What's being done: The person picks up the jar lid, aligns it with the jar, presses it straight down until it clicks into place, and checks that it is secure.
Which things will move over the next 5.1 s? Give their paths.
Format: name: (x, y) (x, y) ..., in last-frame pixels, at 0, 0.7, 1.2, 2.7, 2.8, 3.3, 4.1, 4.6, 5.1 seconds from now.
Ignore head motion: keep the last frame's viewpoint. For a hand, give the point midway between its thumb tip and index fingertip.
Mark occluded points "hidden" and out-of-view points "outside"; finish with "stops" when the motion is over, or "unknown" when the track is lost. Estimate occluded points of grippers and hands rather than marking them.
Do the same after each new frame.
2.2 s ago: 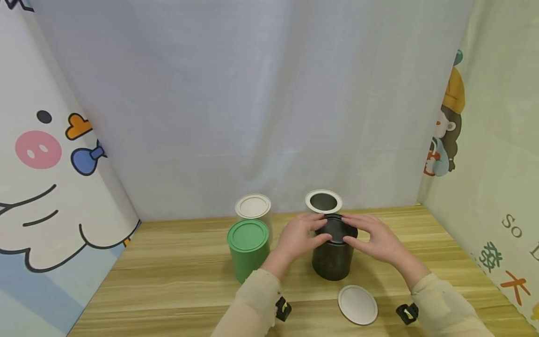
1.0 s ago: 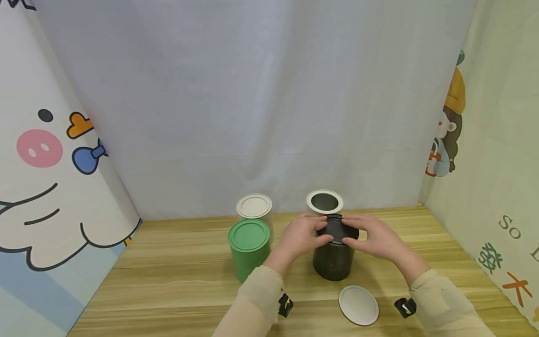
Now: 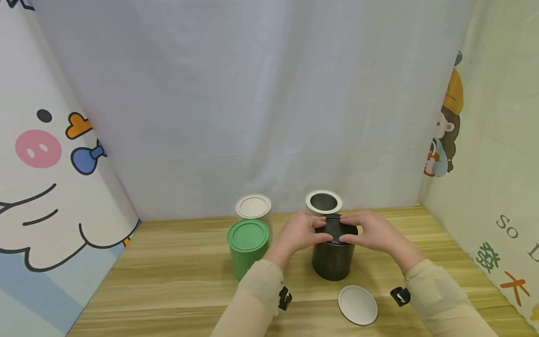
left hand: (323, 226) (324, 227) (324, 228) (325, 227) (326, 229) (329, 241) (344, 274) (343, 288) (345, 296)
right hand: (332, 226) (332, 227) (332, 227) (338, 228) (339, 230) (345, 240) (353, 265) (353, 284) (352, 294)

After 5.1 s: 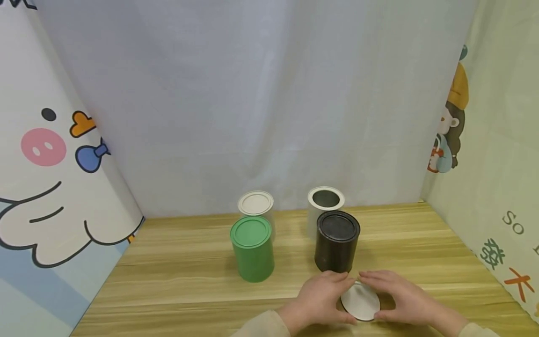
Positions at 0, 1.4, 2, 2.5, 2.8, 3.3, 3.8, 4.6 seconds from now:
white round lid: (360, 301) (361, 302) (360, 303) (358, 297) (357, 292) (357, 283) (353, 272) (344, 248)
left hand: (348, 292) (344, 295) (341, 299) (339, 294) (339, 287) (337, 276) (333, 264) (324, 243)
right hand: (355, 290) (356, 295) (353, 294) (351, 290) (352, 286) (352, 278) (349, 267) (342, 245)

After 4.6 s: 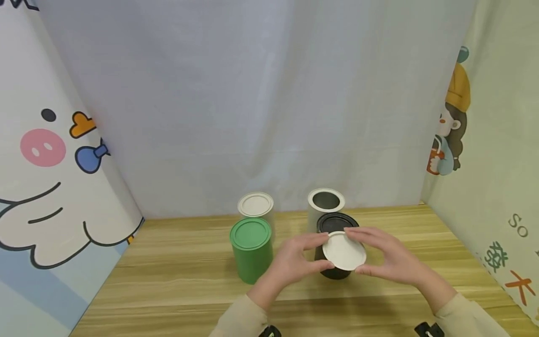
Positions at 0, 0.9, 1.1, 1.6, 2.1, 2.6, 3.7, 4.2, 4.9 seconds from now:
white round lid: (344, 251) (334, 212) (331, 206) (328, 199) stops
left hand: (324, 245) (316, 211) (314, 206) (312, 200) (312, 201) (312, 201) (315, 205) stops
right hand: (342, 248) (339, 211) (337, 205) (334, 198) (332, 199) (333, 198) (332, 204) (334, 205) (327, 197)

